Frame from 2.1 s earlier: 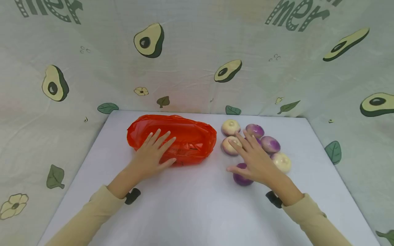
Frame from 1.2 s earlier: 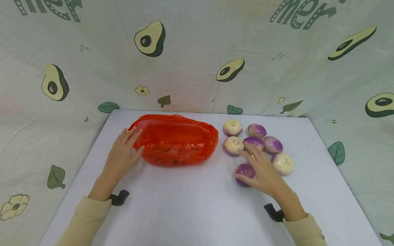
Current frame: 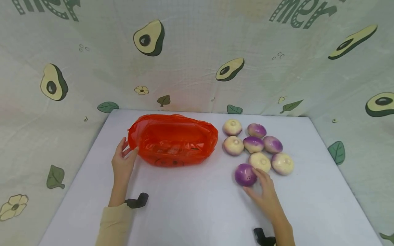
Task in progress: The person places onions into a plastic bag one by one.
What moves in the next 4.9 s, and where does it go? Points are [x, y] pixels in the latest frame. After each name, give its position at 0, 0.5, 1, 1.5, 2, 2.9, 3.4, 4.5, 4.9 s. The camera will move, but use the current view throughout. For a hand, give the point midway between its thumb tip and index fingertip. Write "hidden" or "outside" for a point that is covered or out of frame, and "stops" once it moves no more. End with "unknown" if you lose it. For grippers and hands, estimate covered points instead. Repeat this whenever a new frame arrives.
purple onion: [246, 175] [244, 175] [242, 175] [242, 174] [242, 174] [221, 157] [223, 160] [230, 157] [235, 152]
left hand: [128, 142] [130, 146] [130, 149] [131, 150] [130, 152] [129, 153] [130, 153] [135, 153] [136, 154]
right hand: [251, 180] [248, 180] [247, 178] [246, 178] [246, 178] [233, 164] [228, 156] [235, 154] [239, 150]

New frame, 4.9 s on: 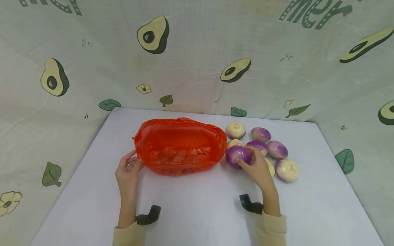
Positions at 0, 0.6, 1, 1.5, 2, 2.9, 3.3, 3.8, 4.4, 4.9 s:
purple onion: [238, 156] [230, 149] [215, 151] [169, 134] stops
white and purple onion: [269, 169] [269, 169] [269, 169] [269, 169] [269, 169] [269, 169] [269, 169] [262, 169] stops
right hand: [243, 154] [236, 150] [218, 153] [215, 156] [228, 154] [250, 154] [260, 155] [267, 159] [268, 163] [264, 163]

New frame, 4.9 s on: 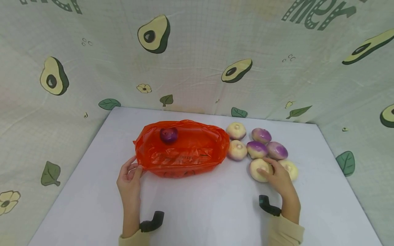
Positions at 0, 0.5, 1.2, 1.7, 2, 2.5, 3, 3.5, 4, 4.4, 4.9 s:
white and purple onion: [260, 170] [260, 169] [258, 165] [253, 161] [249, 158] [241, 155] [234, 152] [224, 153] [191, 132] stops
right hand: [265, 165] [265, 164] [263, 159] [258, 156] [254, 155] [248, 153] [241, 151] [227, 152] [222, 155] [227, 155] [233, 154]

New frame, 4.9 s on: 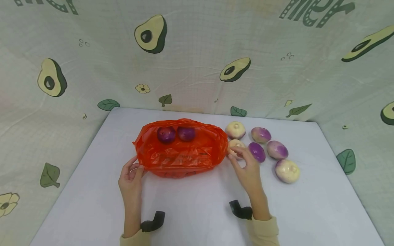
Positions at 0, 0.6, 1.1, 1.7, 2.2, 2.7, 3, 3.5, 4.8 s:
right hand: [232, 154] [247, 152] [253, 153] [256, 153] [257, 153] [259, 153] [259, 154] [261, 155] [263, 154]

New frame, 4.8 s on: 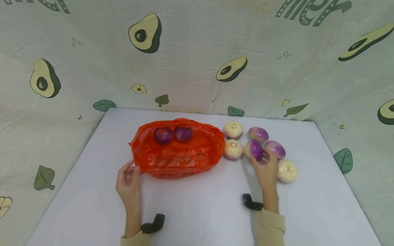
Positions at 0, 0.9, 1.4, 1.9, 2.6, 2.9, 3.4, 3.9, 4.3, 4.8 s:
purple and white onion: [254, 150] [243, 145] [232, 146] [213, 150] [161, 155] stops
right hand: [260, 154] [249, 150] [238, 151] [223, 154] [221, 155] [226, 156] [262, 163] [290, 171] [288, 174] [288, 171]

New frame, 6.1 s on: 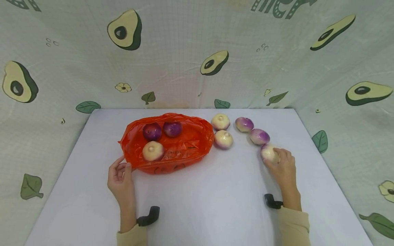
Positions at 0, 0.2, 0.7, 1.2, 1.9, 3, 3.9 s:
white and purple onion: [270, 154] [270, 155] [250, 151] [230, 145] [209, 142] [188, 148] [183, 152]
right hand: [274, 157] [273, 158] [255, 156] [235, 151] [212, 148] [189, 151] [182, 152]

